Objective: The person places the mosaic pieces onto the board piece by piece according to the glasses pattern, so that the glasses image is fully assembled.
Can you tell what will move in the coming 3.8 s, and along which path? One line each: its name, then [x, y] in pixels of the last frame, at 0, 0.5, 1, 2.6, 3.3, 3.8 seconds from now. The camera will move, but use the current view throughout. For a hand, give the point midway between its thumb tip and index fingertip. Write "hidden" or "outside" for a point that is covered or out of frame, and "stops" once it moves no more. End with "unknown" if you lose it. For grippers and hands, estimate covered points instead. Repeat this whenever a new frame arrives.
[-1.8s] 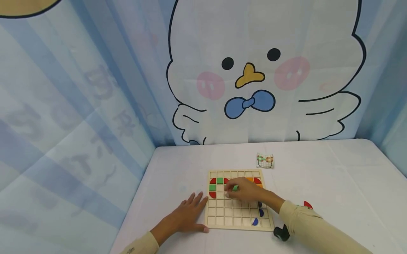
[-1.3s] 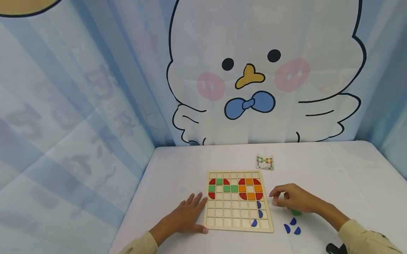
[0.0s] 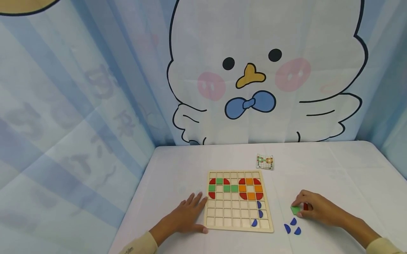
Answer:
green square tile: [296, 210] [296, 210] [289, 206] [233, 196] [219, 195] [219, 195]
right hand: [293, 210] [294, 210] [285, 204] [234, 196] [221, 194] [220, 195]

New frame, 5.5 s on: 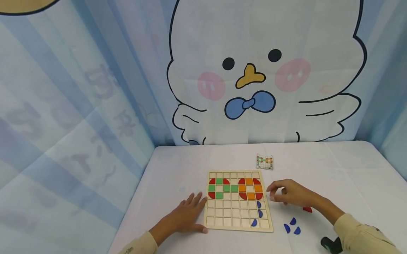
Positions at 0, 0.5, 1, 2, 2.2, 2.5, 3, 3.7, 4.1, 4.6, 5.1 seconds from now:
red quarter-circle tile: [307, 209] [307, 207] [306, 206] [288, 200] [277, 200] [257, 200] [242, 196] [227, 193] stops
right hand: [268, 195] [301, 202] [303, 205] [285, 203] [274, 202] [256, 202] [242, 197] [226, 195] [227, 195] [226, 195] [237, 192]

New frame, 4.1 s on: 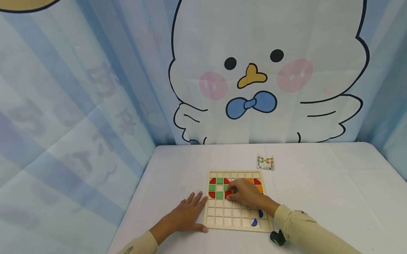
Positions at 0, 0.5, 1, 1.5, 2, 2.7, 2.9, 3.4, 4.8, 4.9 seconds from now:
blue semicircle tile: [293, 222] [293, 222] [293, 222] [293, 222] [293, 220] [290, 216] [288, 213] [288, 213] [265, 204] [258, 204]
right hand: [227, 194] [227, 194] [237, 192] [280, 214] [291, 222] [289, 217] [287, 215] [285, 213] [262, 206] [257, 206]

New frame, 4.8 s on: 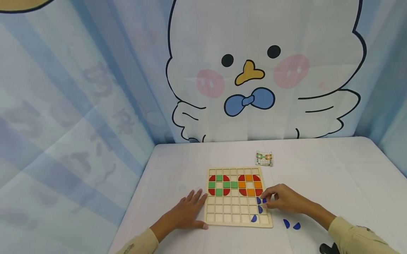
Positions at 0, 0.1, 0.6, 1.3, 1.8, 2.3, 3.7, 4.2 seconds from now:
blue semicircle tile: [265, 200] [258, 201] [229, 198] [213, 198] stops
right hand: [261, 202] [256, 202] [228, 199] [212, 200] [212, 199] [214, 199] [284, 220] [284, 223]

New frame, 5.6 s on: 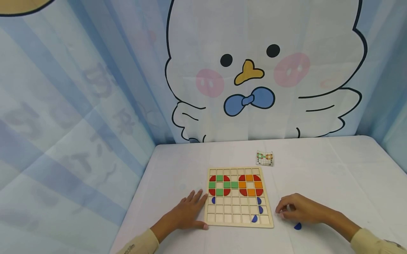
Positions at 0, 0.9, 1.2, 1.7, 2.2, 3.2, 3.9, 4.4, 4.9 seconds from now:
blue semicircle tile: hidden hidden hidden [266, 207] [240, 203] [213, 206] [213, 207] stops
right hand: [277, 214] [276, 213] [276, 212] [262, 208] [239, 203] [213, 207] [213, 207] [213, 208] [238, 201]

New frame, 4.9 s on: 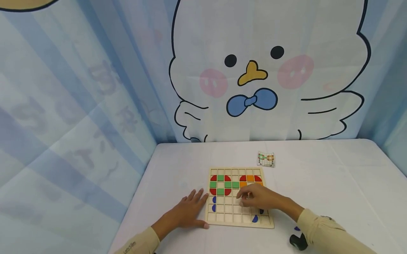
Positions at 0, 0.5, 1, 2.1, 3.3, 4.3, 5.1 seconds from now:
blue semicircle tile: [297, 229] [297, 229] [298, 229] [297, 226] [292, 222] [232, 209] [220, 214]
right hand: [239, 201] [283, 213] [291, 221] [294, 225] [289, 222] [232, 209] [220, 214]

